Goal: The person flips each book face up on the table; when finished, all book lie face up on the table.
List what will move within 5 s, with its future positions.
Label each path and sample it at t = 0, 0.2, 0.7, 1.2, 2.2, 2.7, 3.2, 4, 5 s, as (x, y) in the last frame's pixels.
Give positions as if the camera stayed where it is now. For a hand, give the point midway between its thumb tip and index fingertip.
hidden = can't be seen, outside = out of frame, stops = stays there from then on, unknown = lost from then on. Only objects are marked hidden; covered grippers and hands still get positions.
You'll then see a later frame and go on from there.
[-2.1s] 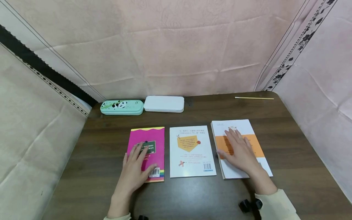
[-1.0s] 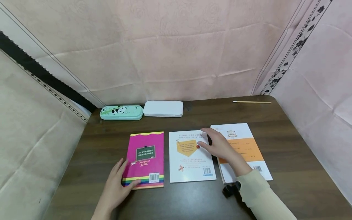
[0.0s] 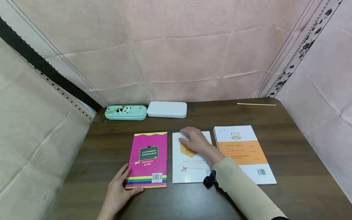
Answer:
pink ABC book: (148, 159) (148, 159) (148, 159) (148, 159) (148, 154) (149, 148) (144, 146) (155, 154) (157, 161)
left hand: (136, 175) (136, 176) (137, 176) (138, 176) (133, 176) (130, 173) (128, 171) (131, 162) (132, 172)
right hand: (178, 135) (174, 136) (168, 136) (164, 138) (163, 133) (164, 125) (166, 121) (169, 124) (178, 149)

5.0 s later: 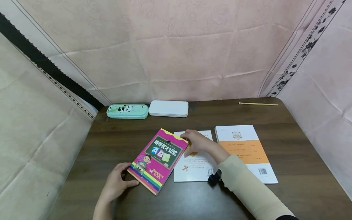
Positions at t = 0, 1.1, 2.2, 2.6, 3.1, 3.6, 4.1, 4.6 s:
pink ABC book: (158, 160) (151, 158) stops
left hand: (134, 171) (134, 174) (135, 168) (142, 164) (156, 163) (167, 166) (173, 167) (179, 170)
right hand: (179, 148) (168, 136) (174, 132) (183, 130) (191, 130) (199, 130) (203, 129) (205, 130)

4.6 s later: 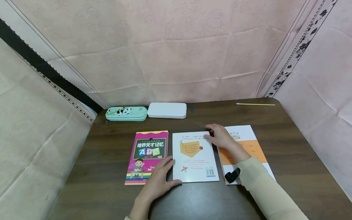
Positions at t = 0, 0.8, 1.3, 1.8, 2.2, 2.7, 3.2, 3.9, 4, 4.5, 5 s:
white picture book with cartoon cat: (194, 156) (194, 156) (193, 155) (192, 154) (193, 151) (194, 147) (192, 141) (185, 144) (184, 146) (183, 155) (184, 156)
left hand: (178, 171) (181, 171) (181, 171) (181, 171) (179, 169) (176, 163) (173, 160) (172, 159) (169, 157) (160, 154) (162, 153)
right hand: (203, 131) (203, 132) (206, 134) (206, 134) (209, 131) (208, 125) (207, 121) (201, 118) (199, 119) (193, 128) (201, 143)

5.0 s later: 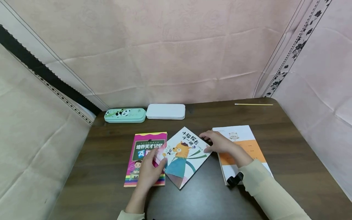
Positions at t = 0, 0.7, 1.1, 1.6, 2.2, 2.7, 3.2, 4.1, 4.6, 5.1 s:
white picture book with cartoon cat: (183, 156) (191, 158) stops
left hand: (161, 154) (172, 171) (175, 172) (175, 173) (193, 168) (204, 168) (214, 170) (226, 175) stops
right hand: (200, 144) (201, 136) (199, 135) (198, 133) (213, 128) (226, 128) (238, 128) (246, 131) (249, 129) (257, 130)

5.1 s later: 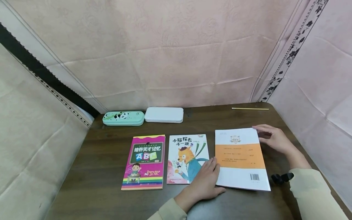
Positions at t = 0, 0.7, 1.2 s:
white book with orange band: (240, 158) (241, 149) (234, 151)
left hand: (222, 176) (225, 173) (219, 168)
right hand: (253, 133) (254, 123) (240, 118)

